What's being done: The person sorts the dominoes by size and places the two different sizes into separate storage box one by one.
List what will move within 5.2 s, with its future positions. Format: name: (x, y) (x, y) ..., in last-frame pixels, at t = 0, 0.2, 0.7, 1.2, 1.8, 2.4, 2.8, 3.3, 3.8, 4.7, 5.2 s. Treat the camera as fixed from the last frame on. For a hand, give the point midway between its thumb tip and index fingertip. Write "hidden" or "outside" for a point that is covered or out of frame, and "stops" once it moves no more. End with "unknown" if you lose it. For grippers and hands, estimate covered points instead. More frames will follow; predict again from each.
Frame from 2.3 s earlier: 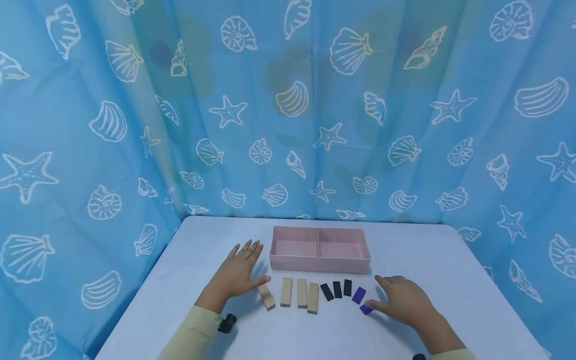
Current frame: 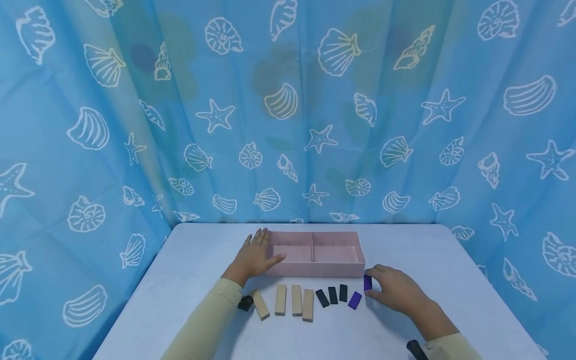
purple domino: (367, 283) (365, 274) (356, 259) (351, 252) (343, 245) (334, 242) (328, 242) (322, 250) (318, 256) (316, 251) (316, 250)
right hand: (366, 281) (364, 272) (355, 257) (350, 249) (343, 242) (333, 239) (328, 240) (323, 246) (322, 252) stops

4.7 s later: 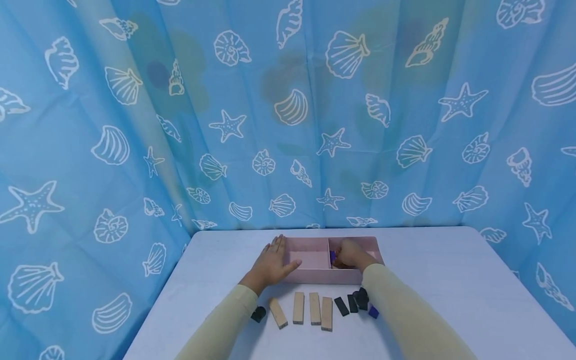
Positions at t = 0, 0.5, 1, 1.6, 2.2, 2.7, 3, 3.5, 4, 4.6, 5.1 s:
right hand: (338, 258) (337, 258) (343, 257) (360, 245) (377, 268) (377, 290) (377, 293) (377, 297) (374, 303) stops

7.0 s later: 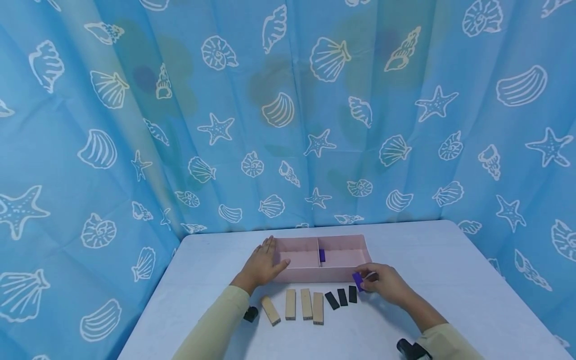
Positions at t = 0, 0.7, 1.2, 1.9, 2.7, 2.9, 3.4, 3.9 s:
purple domino: (358, 281) (352, 266) (349, 255) (342, 247) (335, 249) stops
right hand: (360, 274) (355, 259) (352, 249) (345, 241) (339, 242) stops

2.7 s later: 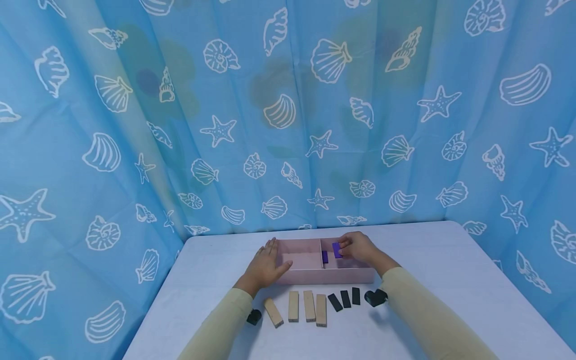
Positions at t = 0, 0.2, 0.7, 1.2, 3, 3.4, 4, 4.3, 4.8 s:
right hand: (341, 244) (341, 243) (339, 247) (341, 247) (337, 257) unknown

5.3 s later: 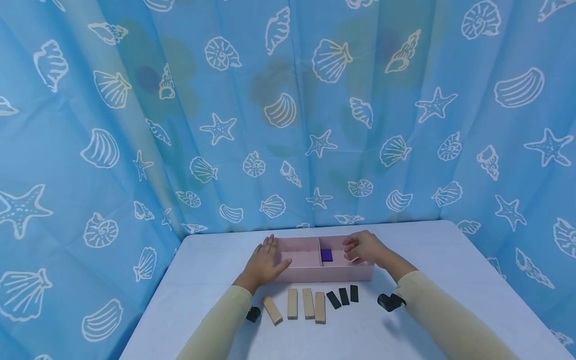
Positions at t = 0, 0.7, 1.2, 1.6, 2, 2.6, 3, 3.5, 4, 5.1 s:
right hand: (346, 246) (352, 258) (356, 266) (357, 274) (358, 278) (356, 284) stops

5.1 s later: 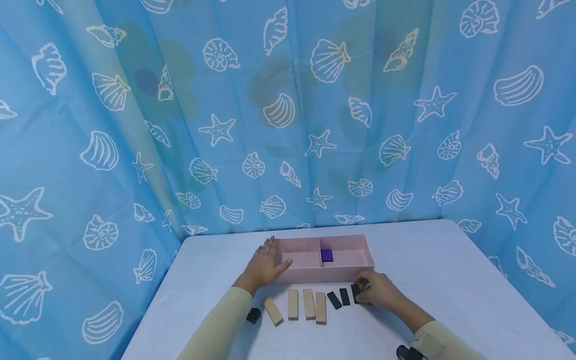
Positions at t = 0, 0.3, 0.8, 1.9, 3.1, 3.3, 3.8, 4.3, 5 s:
black domino: (356, 292) (356, 292) (354, 293) (352, 281) (352, 259) (351, 258) (348, 254) (345, 250) (343, 250)
right hand: (357, 286) (358, 286) (355, 285) (353, 272) (355, 251) (354, 250) (351, 245) (348, 243) (346, 243)

